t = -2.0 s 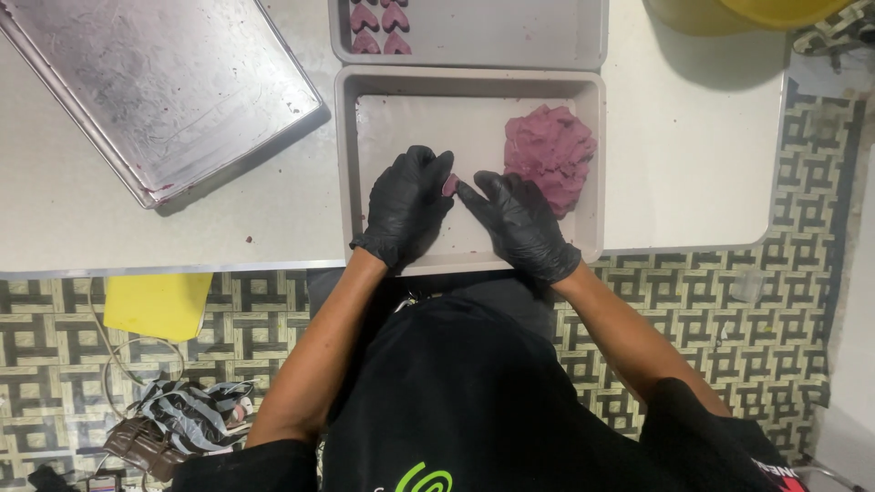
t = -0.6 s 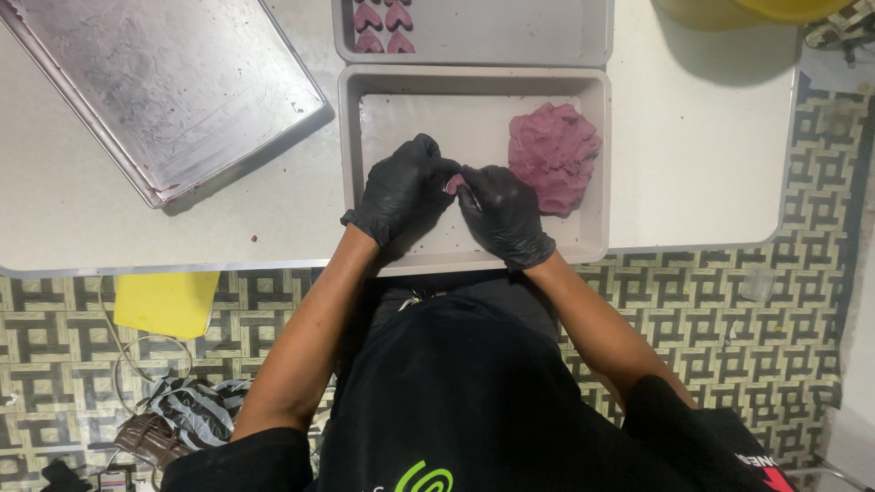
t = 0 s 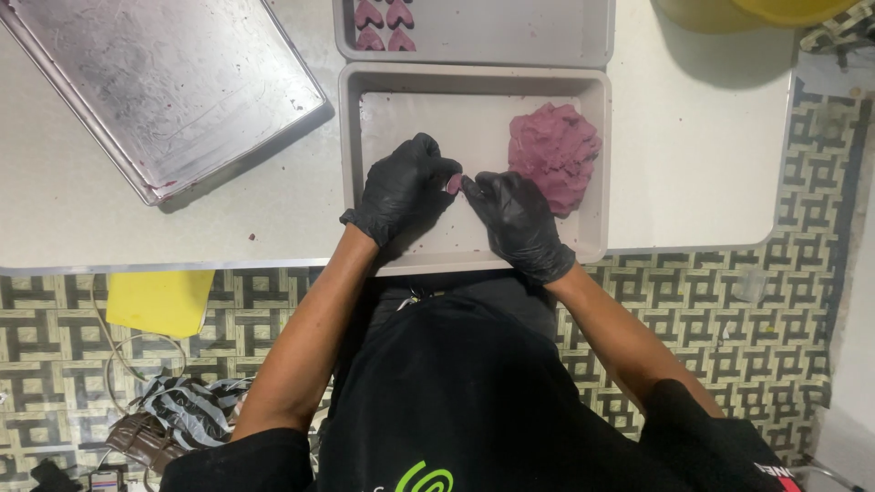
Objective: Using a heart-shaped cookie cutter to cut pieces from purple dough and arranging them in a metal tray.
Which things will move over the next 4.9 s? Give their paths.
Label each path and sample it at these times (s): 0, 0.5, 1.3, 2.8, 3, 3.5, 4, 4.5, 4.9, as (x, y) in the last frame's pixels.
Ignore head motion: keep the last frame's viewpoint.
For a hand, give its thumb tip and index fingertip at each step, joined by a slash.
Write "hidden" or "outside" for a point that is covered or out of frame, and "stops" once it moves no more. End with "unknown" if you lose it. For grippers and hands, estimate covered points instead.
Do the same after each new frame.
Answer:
heart-shaped metal cookie cutter: (453, 184) (450, 183) (458, 183) (460, 171) (457, 158) (437, 145) stops
purple dough heart: (454, 183) (452, 183) (459, 182) (468, 178) (465, 180) (458, 182) (456, 182) (457, 185) (461, 203)
left hand: (446, 197)/(447, 191) (450, 197)/(449, 182) (461, 193)/(455, 181) (459, 191)/(467, 157) (459, 169)/(463, 137) (429, 129)/(438, 111) stops
right hand: (461, 196)/(466, 176) (484, 202)/(457, 181) (462, 193)/(467, 186) (469, 181)/(476, 174) (461, 169)/(467, 159) (472, 175)/(455, 158) (470, 181)/(453, 167) (468, 183)/(452, 178) (468, 204)/(454, 199)

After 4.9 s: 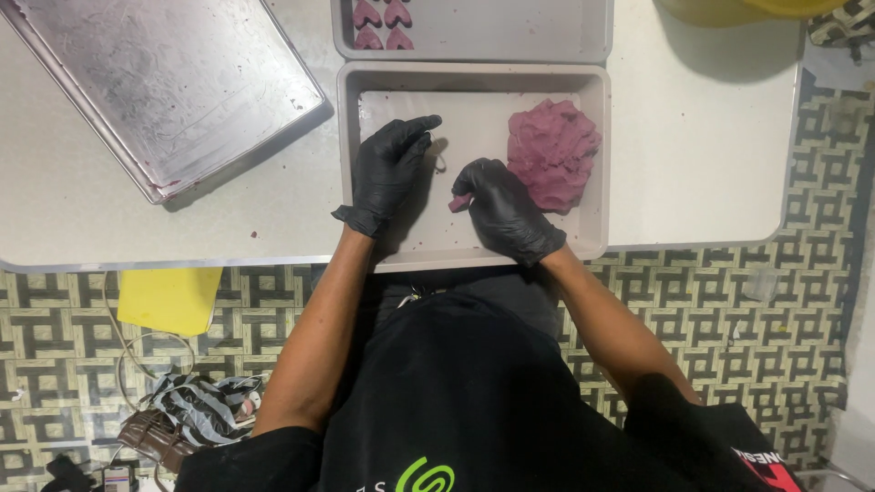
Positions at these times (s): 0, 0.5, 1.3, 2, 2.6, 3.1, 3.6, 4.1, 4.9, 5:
heart-shaped metal cookie cutter: (436, 146) (435, 145) (432, 163) (416, 122) (456, 149) (469, 180) (460, 194) (460, 182) stops
purple dough heart: (459, 202) (454, 193) outside outside outside outside hidden hidden hidden hidden
left hand: (426, 134)/(435, 117) (425, 136)/(436, 118) (427, 162)/(439, 152) (410, 115)/(415, 100) (450, 137)/(455, 129) (450, 174)/(464, 155) (463, 212)/(455, 172) (457, 186)/(459, 170) stops
right hand: (467, 203)/(452, 198) (453, 209)/(443, 189) outside outside (445, 144)/(457, 114) (620, 130)/(617, 121) (545, 148)/(569, 101) (549, 140)/(556, 123) (556, 153)/(577, 121) (552, 152)/(567, 129)

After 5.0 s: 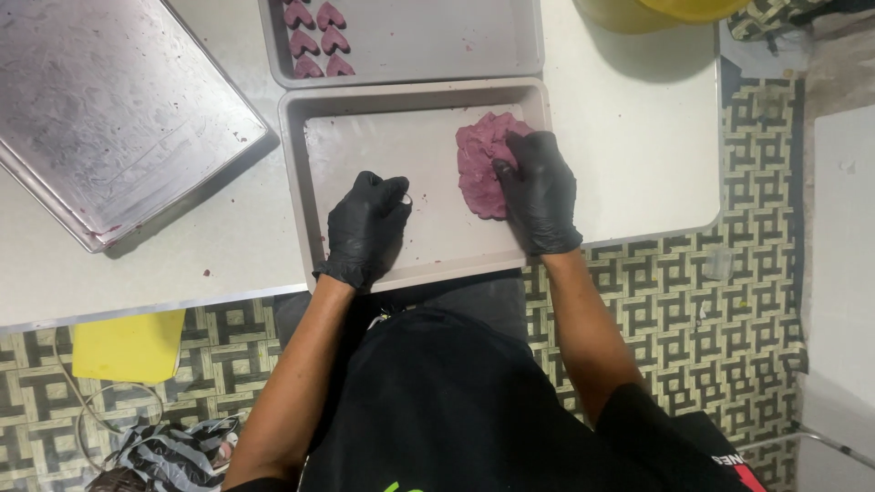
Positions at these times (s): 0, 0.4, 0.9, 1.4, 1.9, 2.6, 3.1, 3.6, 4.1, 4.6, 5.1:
heart-shaped metal cookie cutter: (405, 200) (403, 202) (401, 202) (400, 203) (396, 205) (388, 210) (392, 206) (393, 205) (394, 204) (396, 203) (401, 201)
purple dough heart: hidden (469, 185) (409, 198) (409, 199) (397, 204) (393, 205) (391, 205) (393, 203) (394, 201) (396, 199) (402, 199)
left hand: (404, 210)/(406, 187) (405, 217)/(400, 189) (401, 218)/(399, 196) (402, 215)/(398, 201) (399, 217)/(394, 202) (435, 260)/(409, 219) (431, 257)/(403, 211) (436, 262)/(405, 218) (434, 259)/(404, 213) (421, 252)/(393, 194) (427, 256)/(393, 196)
right hand: (493, 163)/(505, 141) (453, 196)/(452, 166) (401, 203)/(396, 188) (401, 207)/(407, 194) (412, 189)/(411, 173) (390, 213)/(378, 208) (375, 202)/(371, 198) (391, 200)/(379, 199) (386, 215)/(384, 206) (407, 176)/(403, 172) (530, 144)/(521, 135)

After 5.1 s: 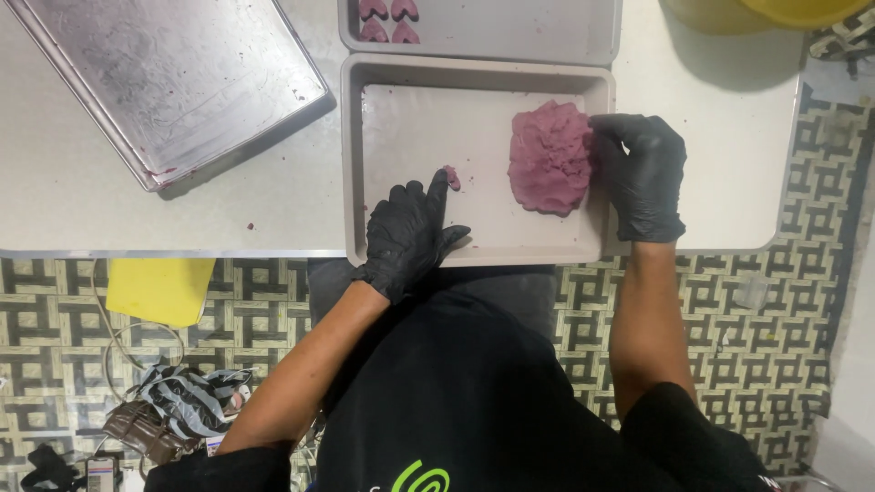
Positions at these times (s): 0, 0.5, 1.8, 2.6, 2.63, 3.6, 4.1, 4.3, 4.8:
left hand: (469, 237)/(444, 172) (466, 229)/(451, 168) (452, 236)/(450, 172) (450, 237)/(436, 176) (447, 232)/(434, 174) (458, 201)/(438, 179) (450, 204)/(444, 181) stops
right hand: (595, 135)/(588, 125) (488, 167)/(483, 152) (467, 179)/(454, 154) (465, 210)/(451, 179) (470, 207)/(460, 169) (477, 210)/(445, 185) (469, 211)/(450, 189) (448, 209)/(454, 181) (460, 202)/(448, 182)

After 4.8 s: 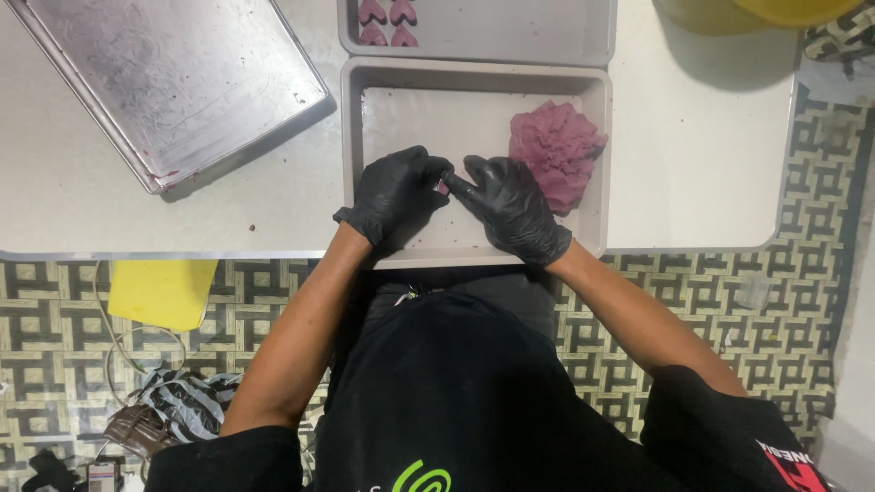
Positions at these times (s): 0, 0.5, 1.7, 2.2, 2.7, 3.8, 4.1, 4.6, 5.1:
left hand: (449, 204)/(439, 186) (450, 204)/(444, 173) (457, 202)/(439, 151) (450, 212)/(443, 150) (442, 208)/(449, 158) (449, 197)/(450, 178) (451, 188)/(448, 184) (454, 186)/(448, 183) (450, 195)/(449, 178)
right hand: (459, 199)/(446, 180) (474, 198)/(449, 172) (451, 212)/(439, 169) (455, 214)/(437, 182) (455, 217)/(466, 162) (459, 190)/(462, 183) (456, 189)/(459, 183) (460, 187)/(463, 181) (463, 186)/(462, 175)

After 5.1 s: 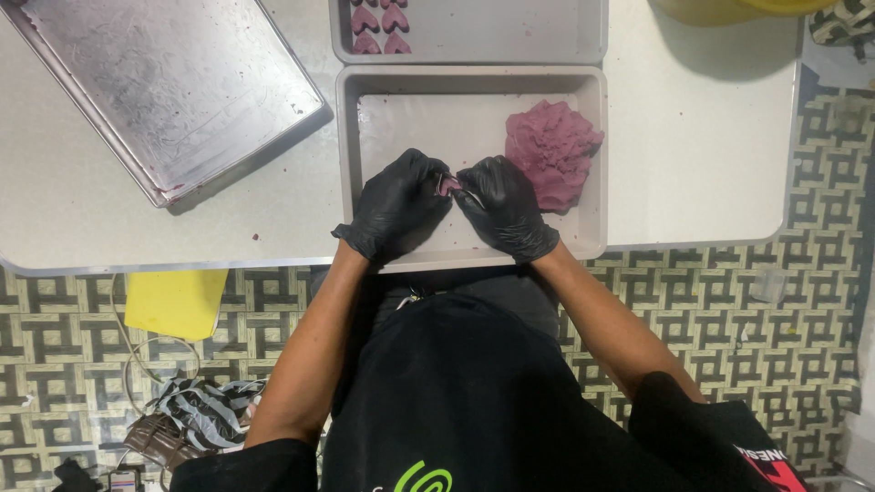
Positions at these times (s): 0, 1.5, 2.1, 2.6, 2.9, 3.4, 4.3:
heart-shaped metal cookie cutter: (447, 184) (425, 143) (426, 144) (429, 157) (428, 169) stops
purple dough heart: (448, 186) (444, 189) (447, 199) (463, 161) (457, 52) outside outside
left hand: (446, 201)/(445, 184) (429, 162)/(411, 135) (430, 162)/(412, 136) (434, 172)/(415, 148) (424, 179)/(415, 164) stops
right hand: (460, 191)/(459, 181) (454, 201)/(443, 188) (444, 210)/(438, 200) (449, 176)/(443, 153) (454, 53)/(450, 36) outside outside

